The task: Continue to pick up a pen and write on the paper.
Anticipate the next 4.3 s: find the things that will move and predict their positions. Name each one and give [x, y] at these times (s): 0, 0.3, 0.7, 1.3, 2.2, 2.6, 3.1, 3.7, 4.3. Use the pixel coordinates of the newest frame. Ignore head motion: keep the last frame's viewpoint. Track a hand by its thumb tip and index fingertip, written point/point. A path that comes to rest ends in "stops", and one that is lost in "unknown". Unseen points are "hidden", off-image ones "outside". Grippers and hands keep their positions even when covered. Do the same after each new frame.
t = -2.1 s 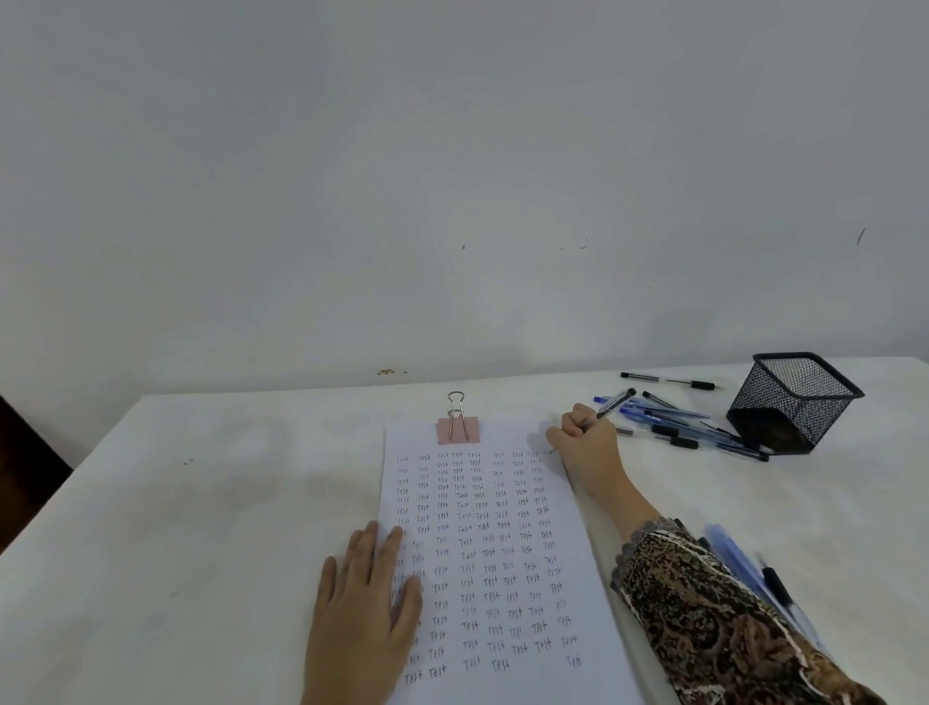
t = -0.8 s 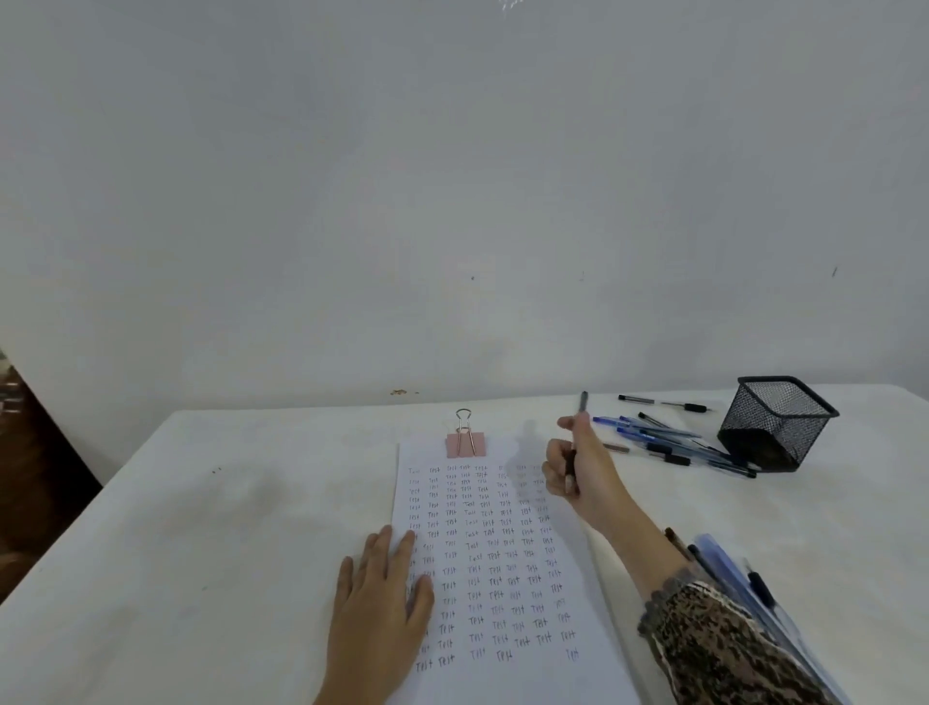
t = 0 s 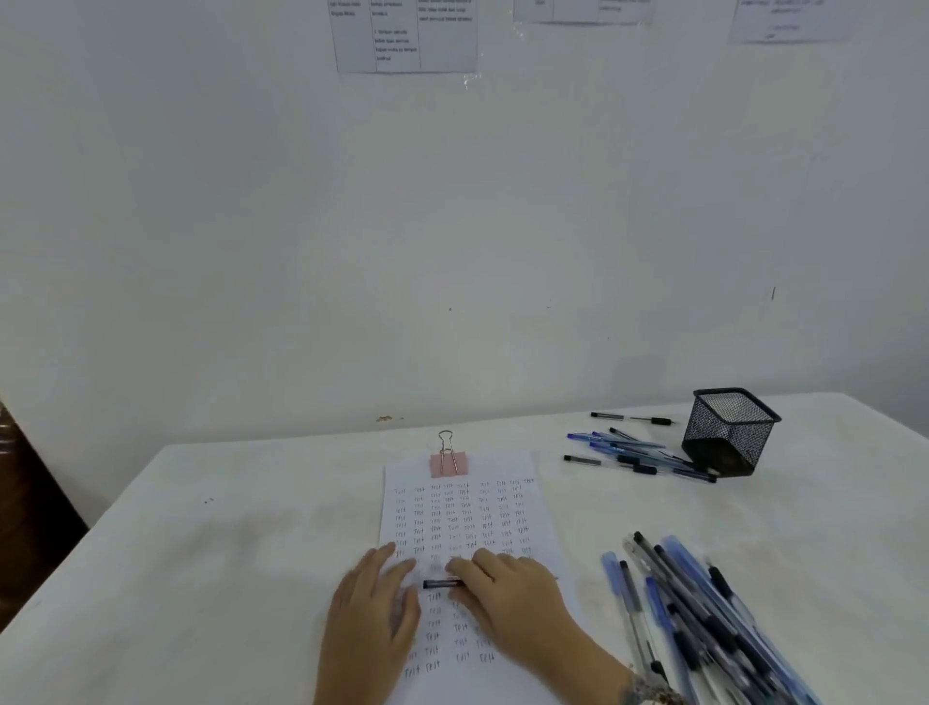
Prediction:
black ballpoint pen: [459, 584] [455, 587] [483, 561] [664, 593] hidden hidden hidden hidden hidden
blue ballpoint pen: [627, 449] [627, 449] [627, 449] [627, 449] [622, 444] [615, 420] [579, 458] [579, 432] [581, 455]
left hand: [415, 577]/[418, 582] [404, 601]/[394, 581] [396, 600]/[376, 536] [403, 601]/[381, 552] [399, 621]/[381, 626] [400, 597]/[378, 537] [397, 601]/[379, 530] [404, 621]/[388, 609] [397, 604]/[381, 580]
right hand: [452, 577]/[454, 569] [451, 581]/[457, 572] [472, 560]/[474, 556] [706, 697]/[661, 657] [633, 450]/[633, 444] [632, 428]/[628, 425] [619, 417]/[591, 430] [598, 428]/[551, 427] [538, 464]/[561, 456]

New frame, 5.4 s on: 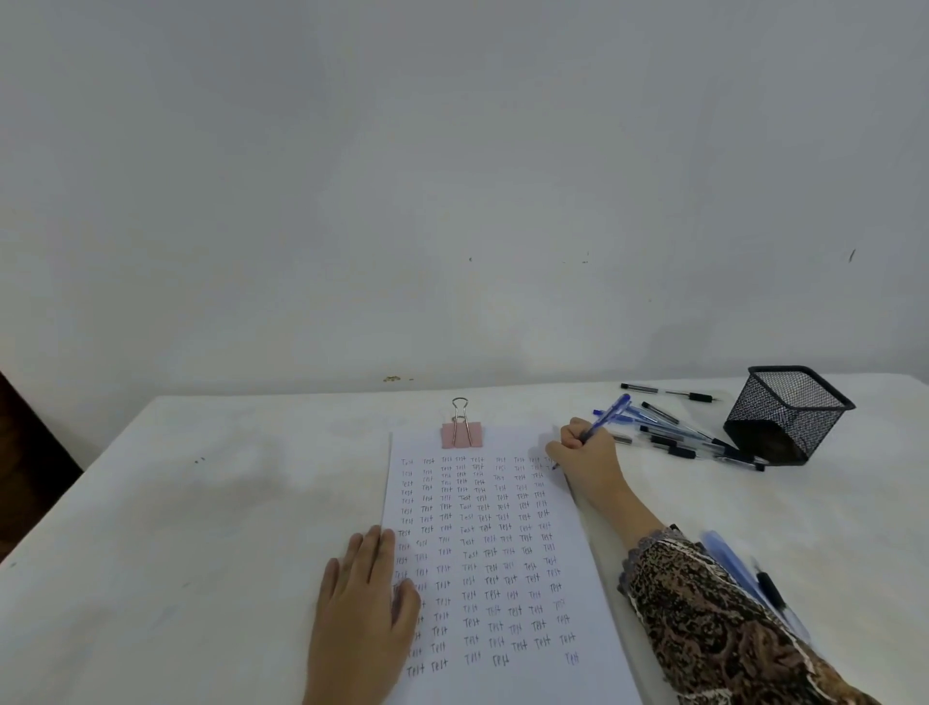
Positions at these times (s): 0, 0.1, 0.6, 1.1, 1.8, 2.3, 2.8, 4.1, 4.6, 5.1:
blue ballpoint pen: [594, 429] [599, 428] [597, 426] [624, 429] [569, 517] [661, 516] [689, 620] hidden hidden hidden
black ballpoint pen: [650, 446] [650, 446] [650, 446] [650, 446] [650, 446] [650, 446] [650, 446] [617, 439] [619, 433] [605, 432]
left hand: [407, 585]/[390, 550] [409, 582]/[388, 526] [396, 589]/[376, 506] [401, 586]/[383, 508] [401, 592]/[381, 513] [408, 583]/[385, 523] [407, 585]/[386, 524] [403, 587]/[384, 515] [399, 587]/[380, 511] [407, 581]/[387, 526]
right hand: [557, 452]/[584, 447] [560, 450]/[587, 447] [562, 450]/[587, 446] [589, 410]/[603, 437] [595, 480]/[576, 470] [668, 520]/[654, 493] [676, 529]/[679, 529] [620, 389]/[609, 392] [571, 430]/[589, 424] [558, 463]/[588, 453]

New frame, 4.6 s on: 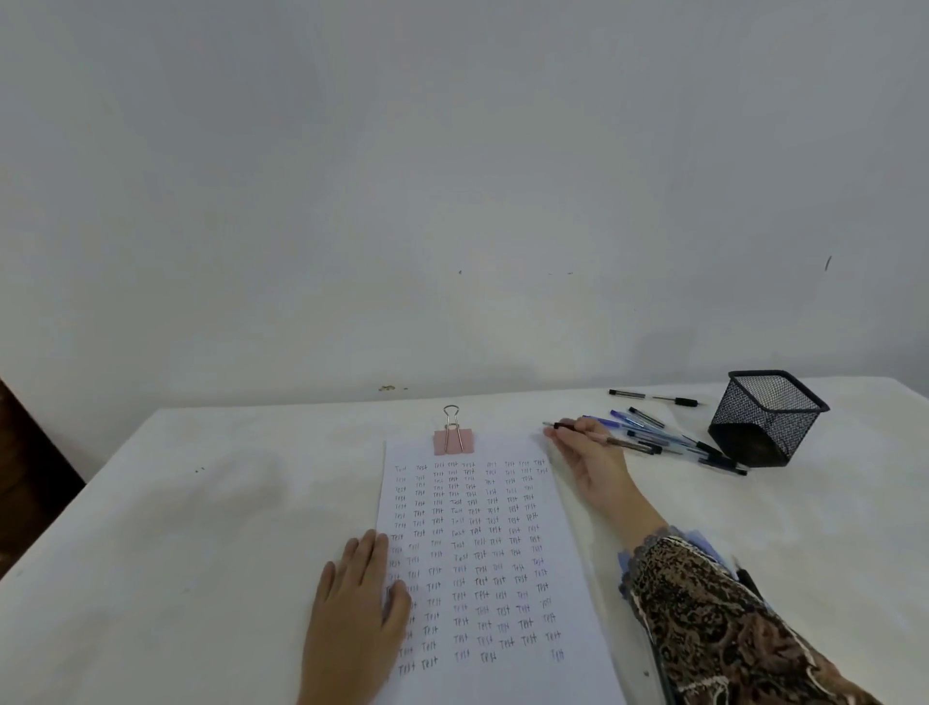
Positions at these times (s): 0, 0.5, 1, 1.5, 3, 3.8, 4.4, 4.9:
black ballpoint pen: [604, 438] [591, 437] [583, 438] [592, 439] [591, 477] [693, 571] hidden hidden
black ballpoint pen: [691, 459] [691, 459] [691, 459] [691, 459] [691, 459] [691, 459] [683, 456] [643, 435]
left hand: [391, 588]/[374, 517] [399, 582]/[381, 531] [393, 584]/[374, 518] [391, 589]/[374, 516] [390, 590]/[375, 516] [394, 571]/[377, 520] [401, 584]/[378, 529] [396, 616]/[379, 612]
right hand: [559, 436]/[576, 429] [547, 468]/[574, 458] [544, 466]/[572, 459] [553, 462]/[578, 460] [582, 450]/[567, 447] [691, 576]/[693, 541] [657, 438]/[641, 429] [650, 396]/[646, 384]

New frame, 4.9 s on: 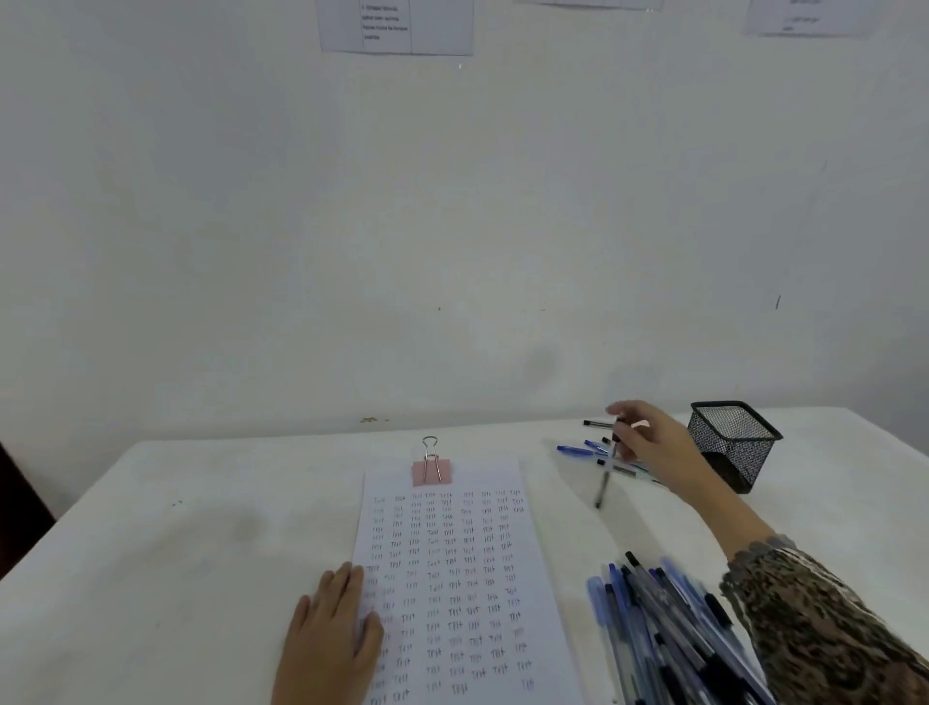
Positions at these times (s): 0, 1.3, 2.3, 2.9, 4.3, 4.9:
black ballpoint pen: [611, 464] [593, 494] [557, 478] [559, 479] [565, 485] [625, 536]
left hand: [370, 650]/[354, 647] [362, 622]/[349, 542] [362, 619]/[350, 547] [363, 620]/[352, 549] [357, 624]/[353, 549] [360, 611]/[354, 543]
right hand: [617, 426]/[612, 414] [662, 463]/[603, 479] [518, 503]/[545, 499] [524, 497]/[550, 498] [567, 465]/[544, 470] [615, 531]/[603, 523]

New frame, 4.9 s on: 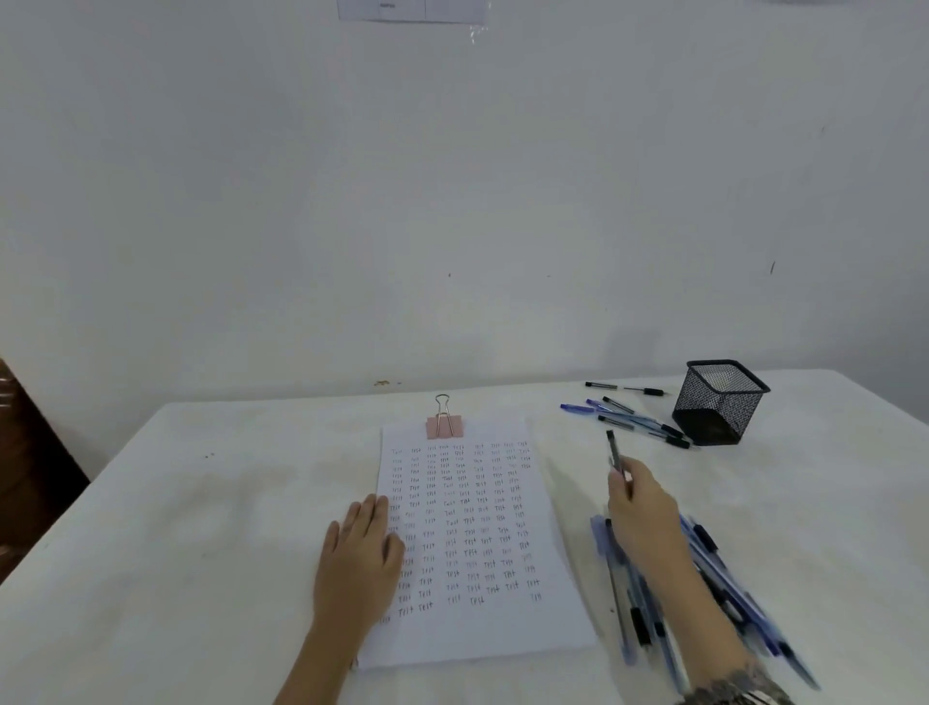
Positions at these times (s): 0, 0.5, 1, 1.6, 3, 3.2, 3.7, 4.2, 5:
black ballpoint pen: [624, 474] [670, 546] hidden hidden hidden hidden hidden hidden hidden
black ballpoint pen: [643, 432] [643, 432] [637, 428] [591, 401] [575, 439] [584, 425] [582, 452] [572, 435] [562, 434]
right hand: [616, 469]/[605, 464] [635, 496]/[647, 501] [642, 426]/[639, 420] [565, 400]/[580, 400] [593, 412]/[561, 426] [584, 404]/[582, 406] [605, 410]/[576, 409] [534, 439]/[544, 432] [527, 461]/[553, 454]

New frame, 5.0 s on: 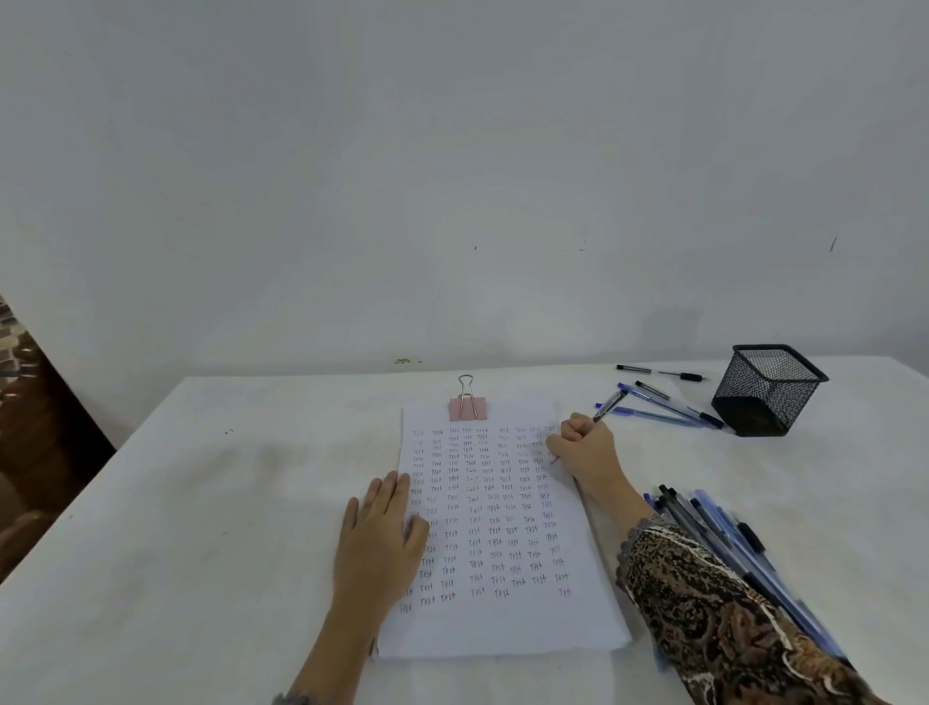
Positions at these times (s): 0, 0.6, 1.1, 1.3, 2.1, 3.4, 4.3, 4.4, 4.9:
black ballpoint pen: [594, 420] [599, 422] [599, 422] [620, 427] [606, 479] hidden hidden hidden hidden
blue ballpoint pen: [649, 416] [649, 416] [649, 416] [649, 416] [649, 416] [639, 403] [592, 439] [591, 433] [608, 432]
right hand: [555, 447]/[585, 442] [561, 445]/[589, 443] [563, 446]/[592, 444] [574, 424]/[599, 441] [605, 465]/[586, 464] [623, 397]/[613, 401] [622, 410]/[560, 412] [625, 405]/[557, 415] [563, 451]/[594, 444]

